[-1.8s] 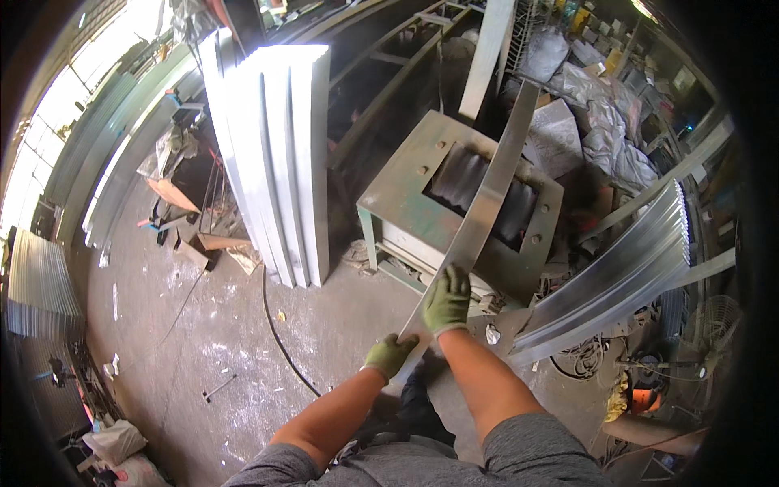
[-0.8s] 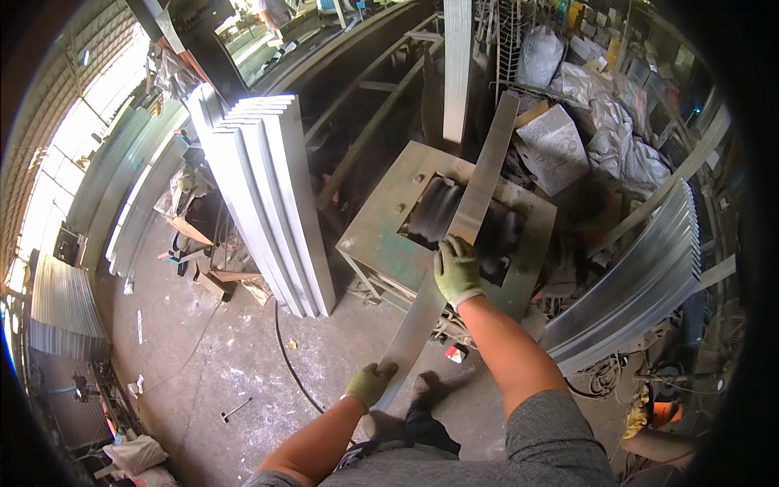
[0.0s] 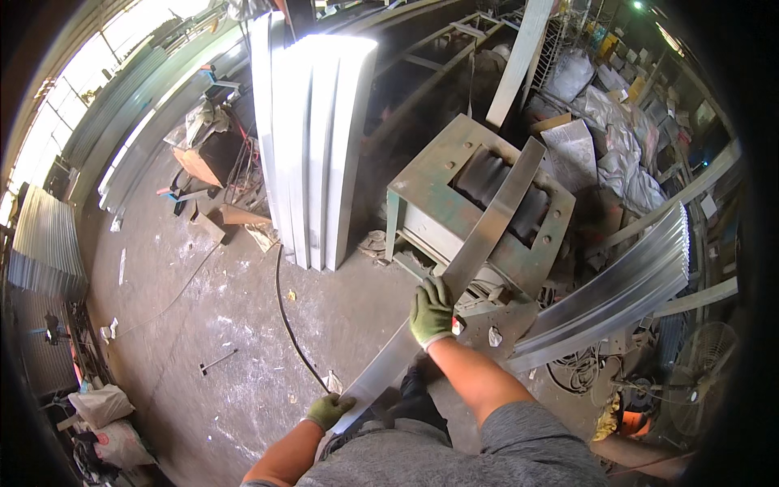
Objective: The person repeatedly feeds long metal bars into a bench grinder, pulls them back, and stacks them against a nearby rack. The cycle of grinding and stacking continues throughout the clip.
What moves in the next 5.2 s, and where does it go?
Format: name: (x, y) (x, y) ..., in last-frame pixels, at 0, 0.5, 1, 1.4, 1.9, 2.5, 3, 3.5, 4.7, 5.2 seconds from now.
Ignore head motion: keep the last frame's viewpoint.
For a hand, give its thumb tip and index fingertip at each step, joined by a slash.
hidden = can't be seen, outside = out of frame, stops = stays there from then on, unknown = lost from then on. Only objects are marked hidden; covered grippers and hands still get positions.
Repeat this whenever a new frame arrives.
long flat silver metal bar: (448, 286) (414, 326) (467, 246) (449, 277) (415, 323) (468, 240) (519, 151) (517, 155) (430, 307) (467, 254)
left hand: (353, 402)/(341, 405) (311, 436)/(304, 438) (370, 390)/(363, 359) (338, 418)/(341, 399) (299, 451)/(302, 436) (365, 369)/(361, 362) (465, 229)/(450, 235) (454, 248)/(443, 245) (321, 432)/(317, 421) (380, 357)/(367, 365)
right hand: (414, 298)/(420, 288) (369, 364)/(372, 346) (431, 244)/(446, 258) (393, 298)/(410, 309) (342, 377)/(358, 383) (424, 280)/(429, 264) (495, 390)/(497, 389) (485, 359)/(482, 362) (406, 334)/(423, 308) (459, 227)/(467, 215)

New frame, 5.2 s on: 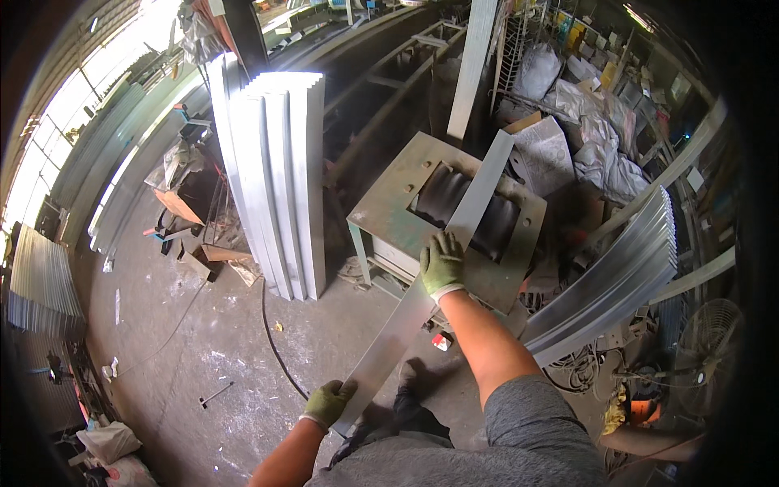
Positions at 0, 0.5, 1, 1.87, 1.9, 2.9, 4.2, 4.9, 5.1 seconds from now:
long flat silver metal bar: (435, 275) (439, 279) (412, 326) (389, 367) (389, 364) (476, 190) (481, 192) (460, 246) (455, 258)
left hand: (356, 384)/(348, 392) (367, 384)/(359, 392) (330, 430)/(330, 435) (289, 473)/(291, 475) (290, 471)/(291, 473) (437, 261)/(420, 269) (457, 251)/(438, 260) (410, 345)/(396, 347) (397, 361)/(380, 363)
right hand: (424, 249)/(433, 236) (434, 250)/(440, 238) (396, 317)/(403, 300) (341, 396)/(349, 375) (342, 393)/(350, 372) (443, 298)/(449, 282) (459, 199)/(460, 197) (415, 290)/(418, 282) (403, 311)/(405, 302)

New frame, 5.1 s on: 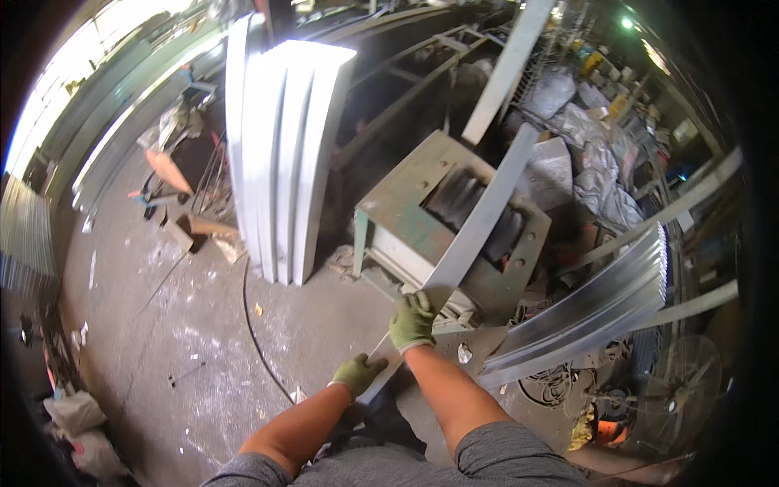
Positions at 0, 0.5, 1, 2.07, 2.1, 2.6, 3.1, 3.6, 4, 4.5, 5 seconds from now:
long flat silver metal bar: (458, 262) (486, 207) (461, 243) (367, 350) (368, 347) (410, 317) (480, 279) (338, 349) (371, 348) (418, 299) (452, 268)
left hand: (388, 359)/(367, 359) (443, 278)/(419, 280) (382, 357)/(362, 360) (267, 457)/(257, 455) (266, 453)/(255, 453) (230, 407)/(226, 407) (279, 391)/(272, 369) (153, 385)/(102, 371) (230, 433)/(214, 408) (309, 423)/(301, 418) (362, 393)/(346, 383)
right hand: (398, 309)/(402, 299) (449, 226)/(453, 223) (429, 250)/(432, 237) (348, 364)/(359, 346) (365, 350)/(379, 333) (430, 310)/(396, 289) (434, 317)/(434, 285) (374, 362)/(364, 340) (376, 357)/(366, 346) (421, 301)/(417, 288) (467, 252)/(461, 244)

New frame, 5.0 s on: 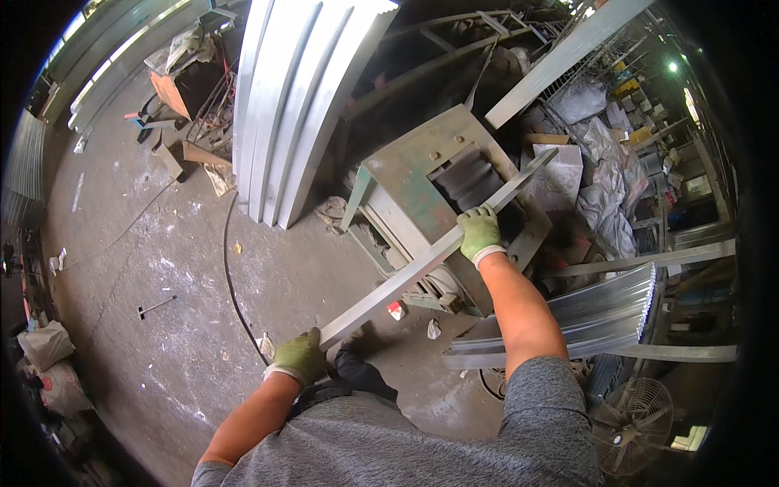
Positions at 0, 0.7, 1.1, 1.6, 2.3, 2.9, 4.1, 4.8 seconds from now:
long flat silver metal bar: (446, 247) (393, 299) (381, 304) (428, 254) (441, 256) (409, 279) (409, 281) (365, 318)
left hand: (330, 355)/(316, 343) (264, 406)/(259, 393) (252, 409)/(247, 392) (303, 355)/(297, 347) (353, 328)/(337, 335) (300, 353)/(296, 361) (302, 356)/(296, 359) (237, 400)/(238, 402)
right hand: (462, 234)/(458, 224) (384, 306)/(379, 297) (367, 314)/(364, 305) (442, 247)/(435, 233) (444, 205)/(449, 214) (402, 240)/(412, 248) (407, 240)/(415, 248) (317, 321)/(325, 321)

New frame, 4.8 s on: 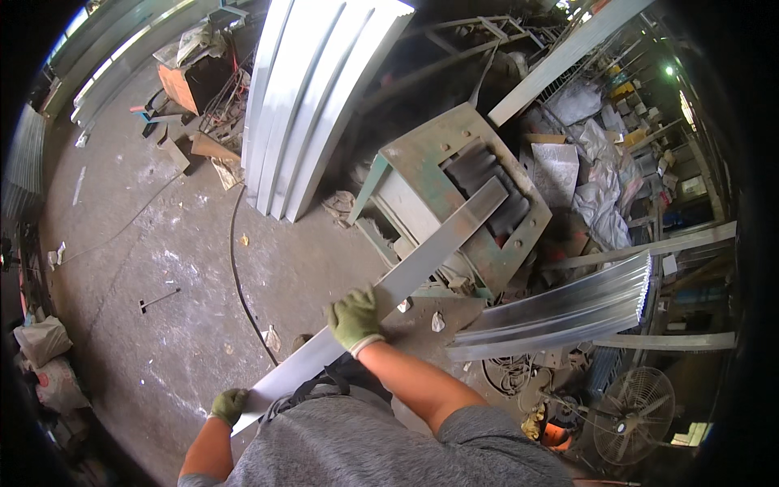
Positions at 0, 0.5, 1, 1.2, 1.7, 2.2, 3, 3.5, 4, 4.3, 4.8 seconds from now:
long flat silver metal bar: (377, 303) (405, 271) (418, 254) (397, 277) (364, 302) (432, 240) (447, 240) (414, 271) (369, 310) (362, 314) (415, 267)
left hand: (246, 390)/(246, 393) (301, 343)/(294, 349) (303, 371)/(306, 353) (285, 390)/(286, 374) (248, 410)/(250, 394) (308, 352)/(308, 336) (366, 308)/(350, 313) (316, 346)/(307, 349) (268, 384)/(265, 386) (255, 394)/(252, 396) (321, 338)/(310, 344)
right hand: (331, 305)/(339, 306) (381, 262)/(395, 272) (362, 259)/(377, 272) (333, 288)/(349, 300) (288, 332)/(304, 341) (375, 248)/(388, 262) (422, 211)/(429, 224) (375, 256)/(386, 267) (321, 307)/(332, 314) (302, 324)/(314, 331) (383, 251)/(394, 262)

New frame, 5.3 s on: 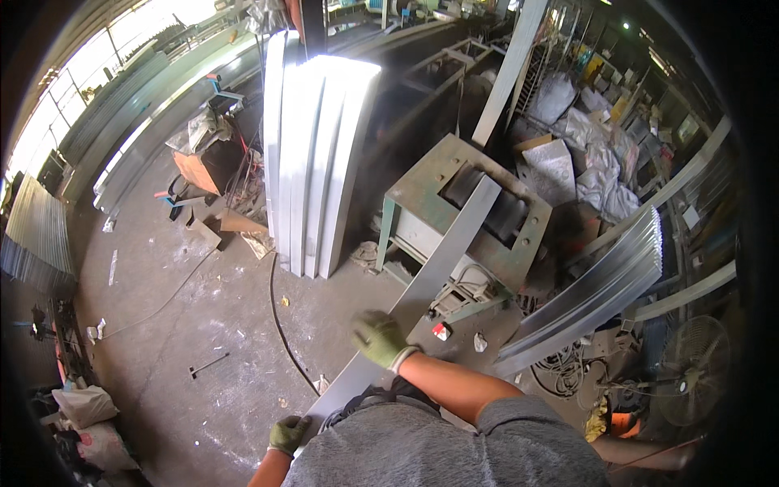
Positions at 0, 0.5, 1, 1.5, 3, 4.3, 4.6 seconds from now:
long flat silver metal bar: (399, 323) (443, 294) (438, 290) (431, 257) (323, 170) (335, 161) (330, 161)
left hand: (309, 420)/(303, 422) (304, 385)/(302, 384) (384, 345)/(361, 297) (451, 258)/(412, 211) (330, 192)/(304, 175) (347, 189)/(339, 175) (344, 192)/(339, 182)
right hand: (358, 330)/(363, 320) (486, 265)/(458, 254) (419, 304)/(414, 301) (408, 310)/(405, 291) unknown

